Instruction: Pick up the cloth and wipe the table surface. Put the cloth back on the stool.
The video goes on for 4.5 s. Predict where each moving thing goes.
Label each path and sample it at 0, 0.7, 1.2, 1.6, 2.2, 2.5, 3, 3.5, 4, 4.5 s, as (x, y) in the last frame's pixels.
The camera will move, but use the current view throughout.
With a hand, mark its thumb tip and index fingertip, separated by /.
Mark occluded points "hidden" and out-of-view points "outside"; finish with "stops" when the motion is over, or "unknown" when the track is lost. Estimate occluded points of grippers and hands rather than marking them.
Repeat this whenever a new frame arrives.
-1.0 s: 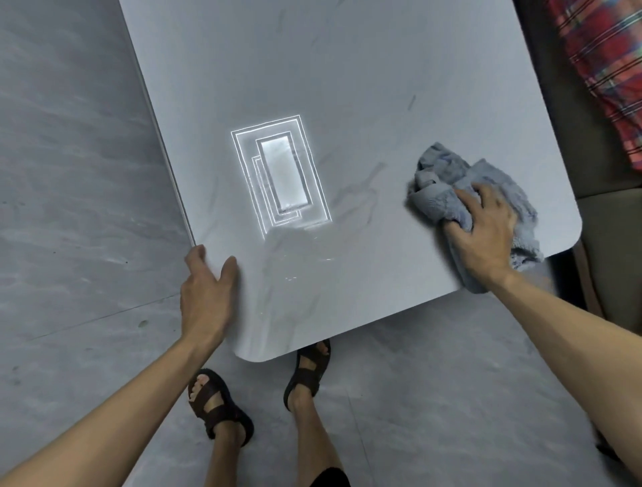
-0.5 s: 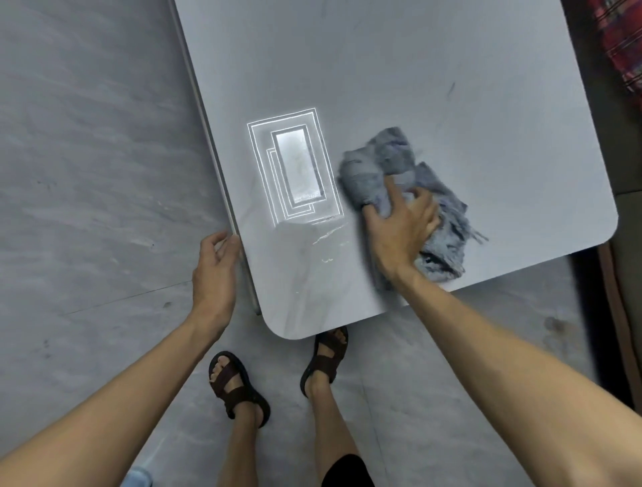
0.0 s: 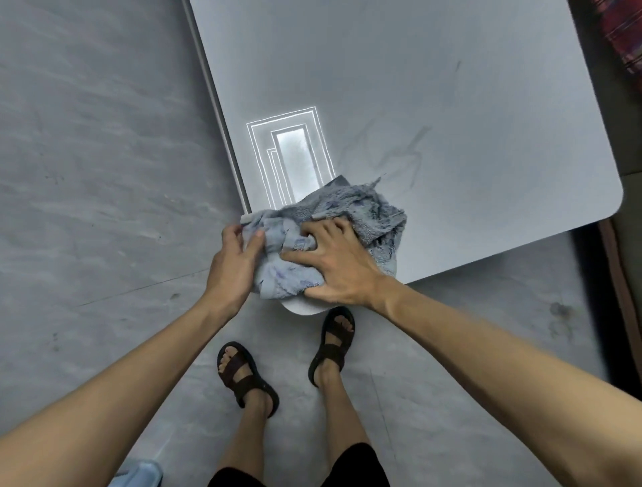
blue-gray cloth: (323, 237) (508, 198) (465, 216) (556, 176) (320, 209) (449, 190) (320, 264) (109, 408) outside outside
left hand: (260, 230)/(244, 222) (365, 249)/(332, 233) (357, 248)/(339, 234) (342, 251)/(329, 223) (257, 253)/(240, 243) (279, 266)/(267, 248) (238, 348)/(233, 332) outside/(84, 443) outside outside
right hand: (298, 291)/(287, 257) (487, 231)/(478, 197) (423, 237)/(439, 204) (528, 169)/(549, 149) (316, 260)/(297, 222) (427, 217)/(425, 180) (278, 292)/(287, 254) (121, 391)/(127, 370) outside outside

